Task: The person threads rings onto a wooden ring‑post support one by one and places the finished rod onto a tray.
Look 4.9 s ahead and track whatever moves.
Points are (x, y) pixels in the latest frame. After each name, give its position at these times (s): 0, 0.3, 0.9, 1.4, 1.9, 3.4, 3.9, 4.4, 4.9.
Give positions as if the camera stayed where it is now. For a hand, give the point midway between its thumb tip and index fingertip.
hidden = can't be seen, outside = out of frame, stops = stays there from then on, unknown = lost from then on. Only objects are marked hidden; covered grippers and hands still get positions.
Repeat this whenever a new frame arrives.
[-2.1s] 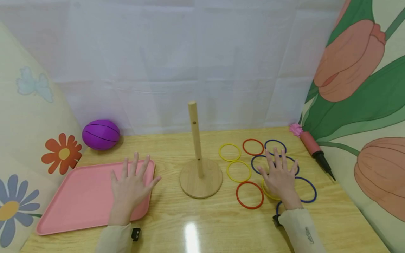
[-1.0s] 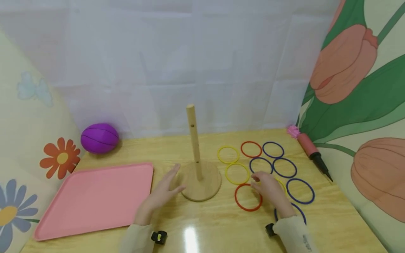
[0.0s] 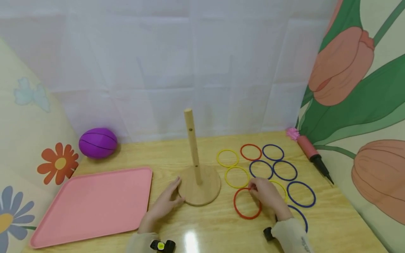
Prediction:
red plastic ring: (247, 203) (242, 197) (217, 167) (202, 130) (194, 130) (202, 184) stops
right hand: (235, 189) (233, 184) (213, 156) (204, 126) (198, 128) (198, 174) (213, 165) (229, 166) (230, 166)

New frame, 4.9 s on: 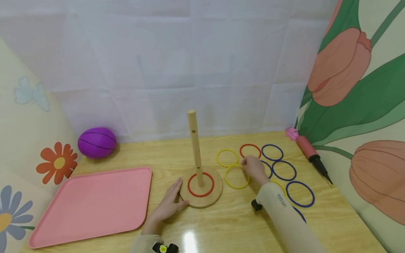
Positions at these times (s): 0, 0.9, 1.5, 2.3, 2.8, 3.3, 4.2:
yellow plastic ring: (237, 176) (227, 133) (200, 114) (198, 164) (202, 183) stops
right hand: (229, 166) (227, 131) (206, 115) (195, 155) (197, 171) (198, 169) (223, 155)

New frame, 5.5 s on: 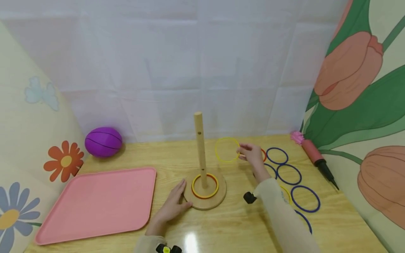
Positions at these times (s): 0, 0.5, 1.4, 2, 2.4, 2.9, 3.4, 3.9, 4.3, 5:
yellow plastic ring: (227, 150) (223, 121) (202, 140) (202, 172) (205, 182) (205, 183) stops
right hand: (225, 146) (223, 123) (205, 137) (202, 164) (203, 174) (202, 176) (202, 175) (224, 159) (242, 157) (252, 166)

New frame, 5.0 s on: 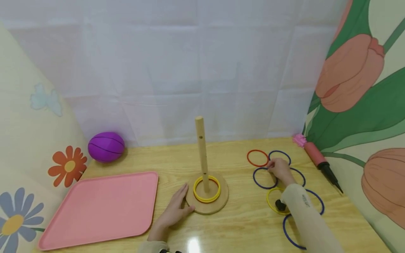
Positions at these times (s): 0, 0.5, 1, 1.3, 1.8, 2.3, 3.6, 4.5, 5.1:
blue plastic ring: (265, 178) (260, 175) (243, 158) (235, 144) (224, 133) (211, 136) (211, 189) stops
right hand: (254, 169) (251, 164) (238, 150) (231, 137) (222, 126) (213, 129) (205, 178) (223, 176) (256, 184)

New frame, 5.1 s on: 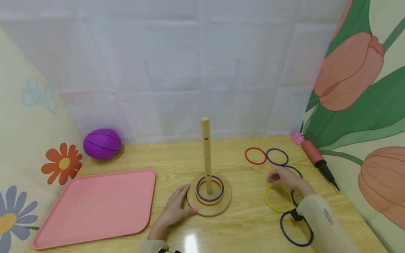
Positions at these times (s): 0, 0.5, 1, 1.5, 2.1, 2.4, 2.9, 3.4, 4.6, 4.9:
yellow plastic ring: (278, 199) (271, 196) (258, 187) (236, 165) (211, 131) (208, 131) (209, 157) (211, 181) (211, 189) (211, 189)
right hand: (255, 182) (257, 183) (249, 175) (232, 154) (215, 129) (213, 131) (209, 152) (207, 170) (206, 177) (205, 178)

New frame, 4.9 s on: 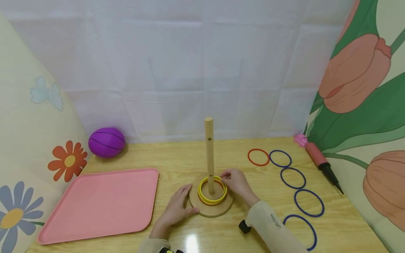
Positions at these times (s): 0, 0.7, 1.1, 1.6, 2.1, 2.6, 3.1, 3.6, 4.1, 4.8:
red plastic ring: (258, 157) (258, 157) (258, 157) (258, 157) (257, 162) (254, 170) (240, 147) (227, 125) (208, 140) (213, 181)
right hand: (207, 178) (211, 174) (231, 157) (246, 149) (247, 156) (245, 161) (236, 144) (227, 122) (212, 135) (206, 168)

